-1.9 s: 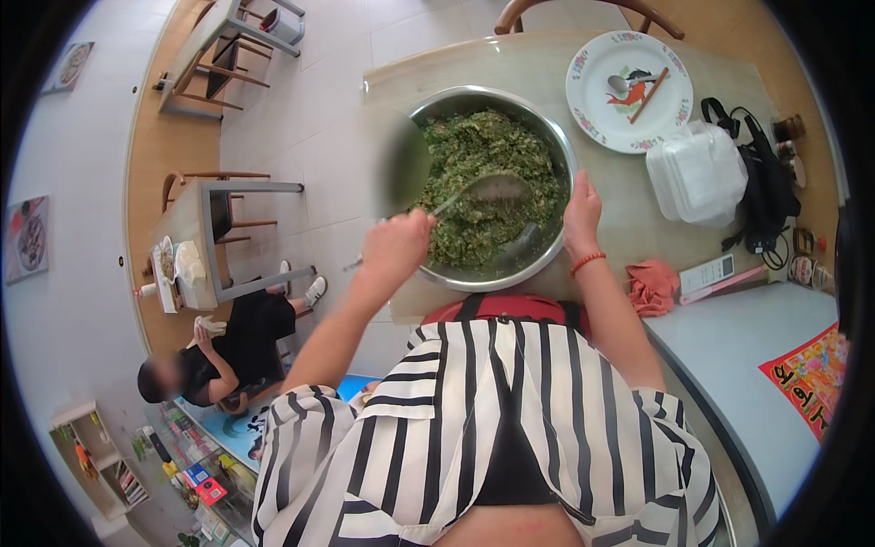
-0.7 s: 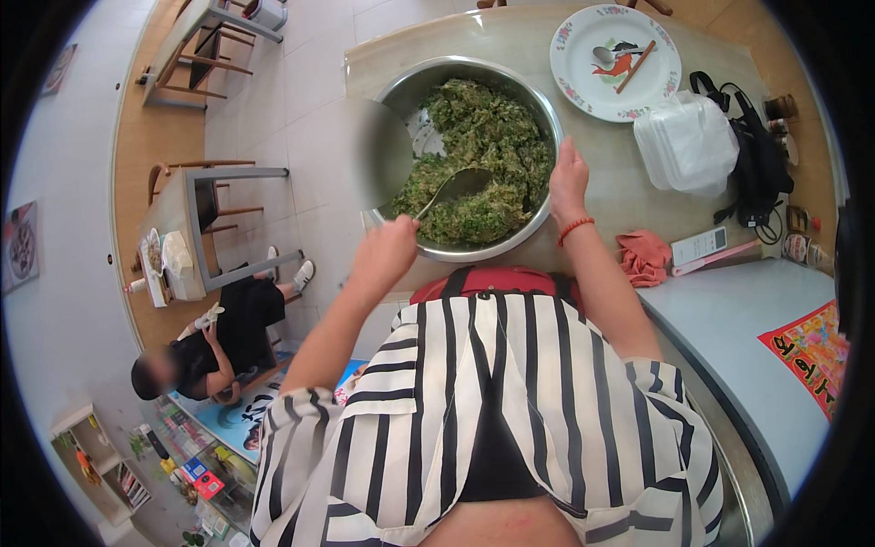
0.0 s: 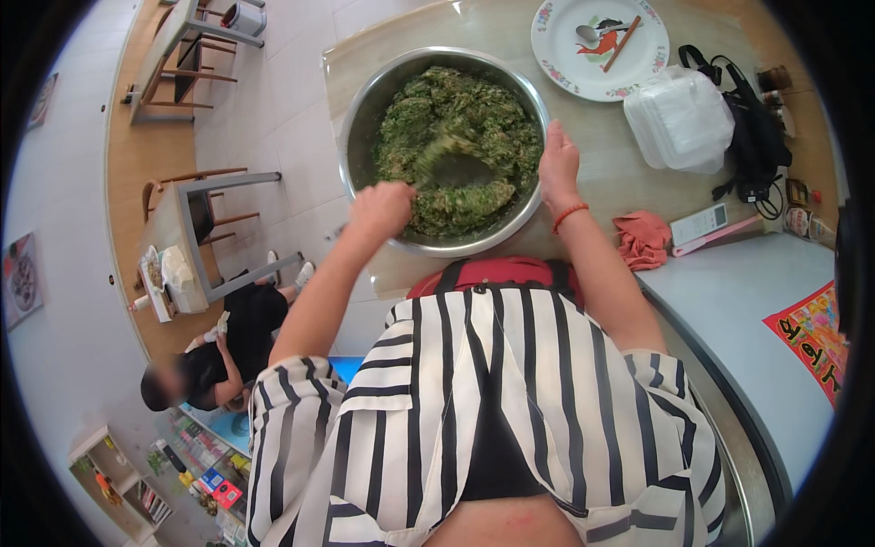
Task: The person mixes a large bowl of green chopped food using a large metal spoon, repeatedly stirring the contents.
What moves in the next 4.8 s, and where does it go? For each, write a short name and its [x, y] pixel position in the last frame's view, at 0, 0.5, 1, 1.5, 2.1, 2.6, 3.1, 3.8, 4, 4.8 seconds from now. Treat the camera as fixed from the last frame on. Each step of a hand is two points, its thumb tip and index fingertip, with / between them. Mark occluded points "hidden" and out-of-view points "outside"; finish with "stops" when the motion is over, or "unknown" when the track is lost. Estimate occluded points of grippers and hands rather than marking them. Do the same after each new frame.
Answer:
large metal spoon: [417, 185] [410, 175] [379, 115] [405, 190] [420, 205] [379, 83] [393, 178] [421, 198] [431, 140] [404, 178]
left hand: [403, 193]/[395, 203] [396, 186]/[389, 197] [365, 134]/[366, 138] [388, 214]/[375, 227] [406, 219]/[393, 232] [370, 98]/[363, 104] [377, 189]/[362, 193] [401, 206]/[388, 218] [420, 150]/[407, 164] [391, 199]/[380, 208]

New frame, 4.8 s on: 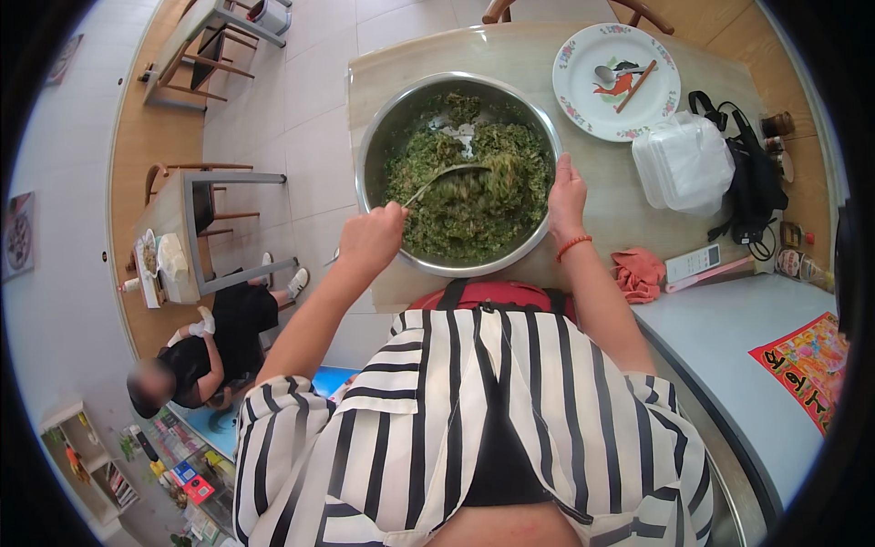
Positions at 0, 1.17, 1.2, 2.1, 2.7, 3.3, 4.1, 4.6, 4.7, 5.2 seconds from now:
large metal spoon: [417, 196] [435, 219] [437, 221] [484, 201] [416, 233] [387, 189] [377, 157] [394, 137] [426, 141] [404, 222]
left hand: [402, 214]/[390, 221] [416, 247]/[406, 251] [420, 245]/[410, 250] [464, 228]/[453, 230] [399, 268]/[393, 269] [385, 238]/[381, 242] [385, 190]/[383, 188] [386, 167]/[386, 168] [414, 161]/[414, 164] [378, 263]/[376, 258]
right hand: [564, 155]/[552, 166] [596, 159]/[558, 157] [597, 158]/[558, 156] [581, 143]/[554, 148] [569, 152]/[555, 159] [564, 159]/[554, 165] [559, 159]/[551, 170] [563, 160]/[552, 170] [562, 155]/[550, 167] [565, 156]/[552, 160]

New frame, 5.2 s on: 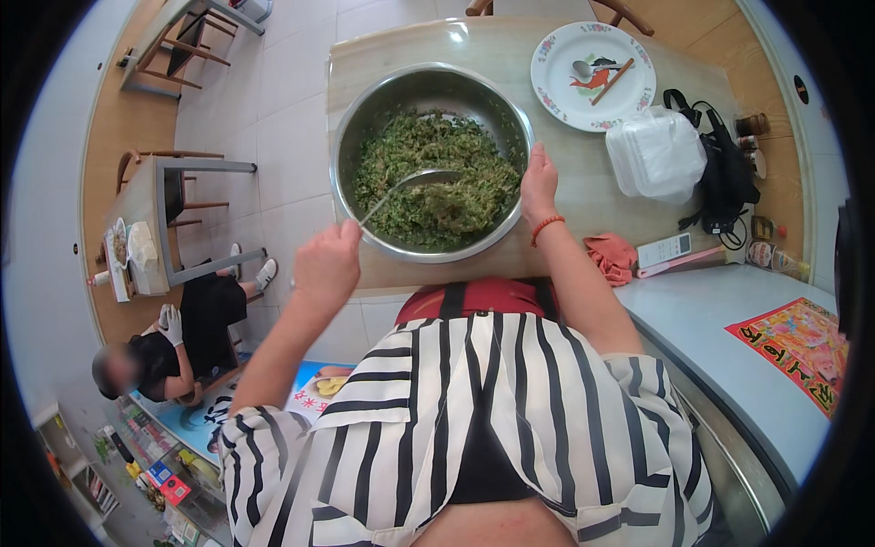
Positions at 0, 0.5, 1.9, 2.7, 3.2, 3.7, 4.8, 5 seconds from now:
large metal spoon: [380, 202] [375, 159] [406, 183] [382, 243] [401, 216] [434, 205] [388, 167] [418, 181]
left hand: [354, 243]/[351, 238] [364, 182]/[362, 185] [383, 196]/[379, 199] [374, 255]/[373, 260] [400, 230]/[396, 243] [407, 243]/[407, 227] [381, 190]/[377, 196] [412, 192]/[410, 214]

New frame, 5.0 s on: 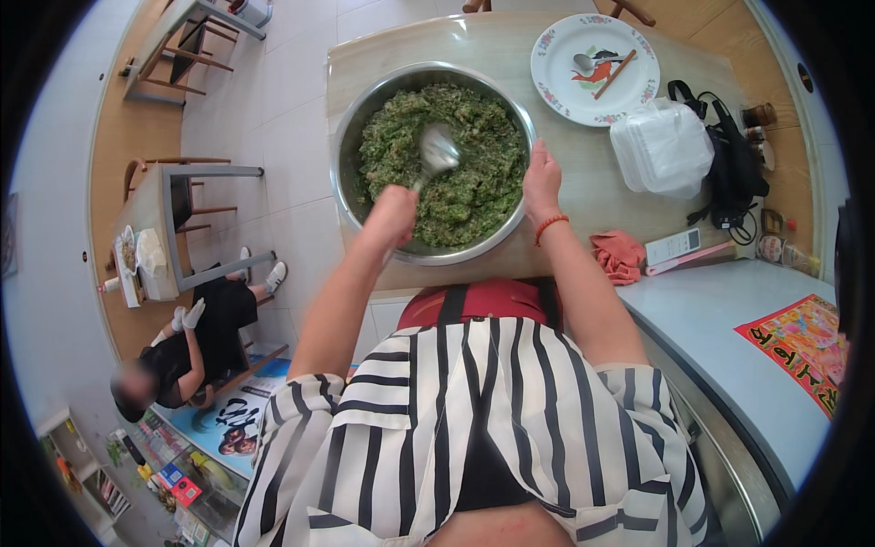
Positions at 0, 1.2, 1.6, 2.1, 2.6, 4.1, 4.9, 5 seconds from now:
large metal spoon: [420, 182] [436, 206] [395, 199] [404, 202] [407, 200] stops
left hand: [414, 194]/[412, 215] [416, 225]/[416, 224] [393, 218]/[391, 224] [404, 214]/[387, 214] [405, 216]/[392, 216] [412, 214]/[397, 216] stops

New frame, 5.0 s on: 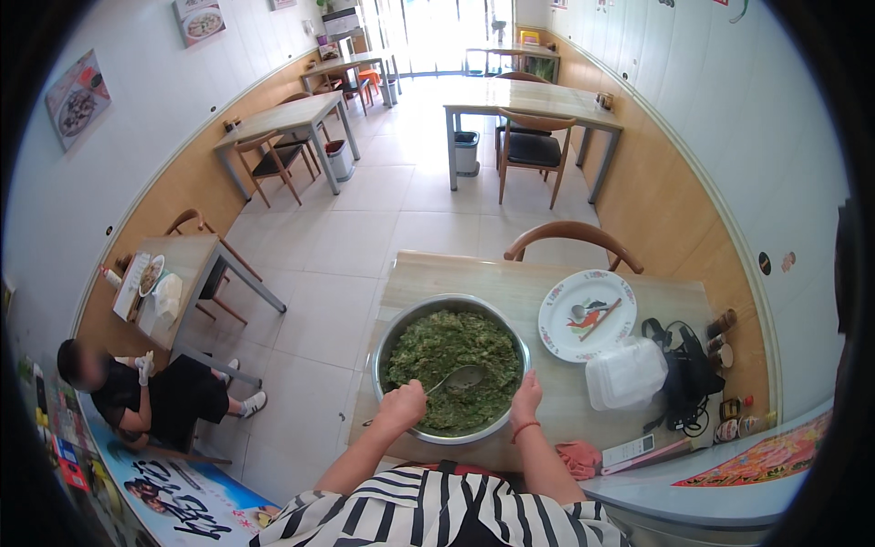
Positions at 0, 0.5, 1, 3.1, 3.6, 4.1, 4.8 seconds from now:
left hand: [425, 398]/[413, 395] [423, 400]/[413, 397] [424, 399]/[414, 395] outside unknown
right hand: [532, 370]/[519, 375] [533, 370]/[521, 373] [534, 370]/[520, 377] [543, 366]/[529, 370] [537, 366]/[525, 373] [546, 370]/[541, 374] [534, 368]/[525, 372]

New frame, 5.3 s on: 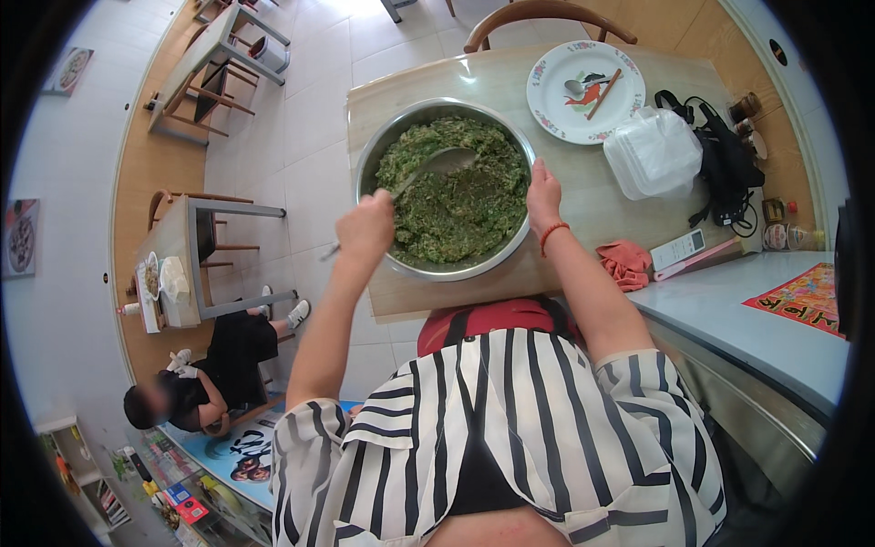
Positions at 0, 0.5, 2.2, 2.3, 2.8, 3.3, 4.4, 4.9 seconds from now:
large metal spoon: [405, 186] [432, 169] [418, 212] [402, 174] [384, 209] [419, 236] [395, 188] [399, 186]
left hand: [384, 206]/[381, 207] [412, 187]/[411, 184] [408, 219]/[398, 225] [388, 195]/[379, 202] [370, 221]/[368, 222] [415, 247]/[412, 264] [386, 198]/[376, 210] [389, 200]/[379, 211]

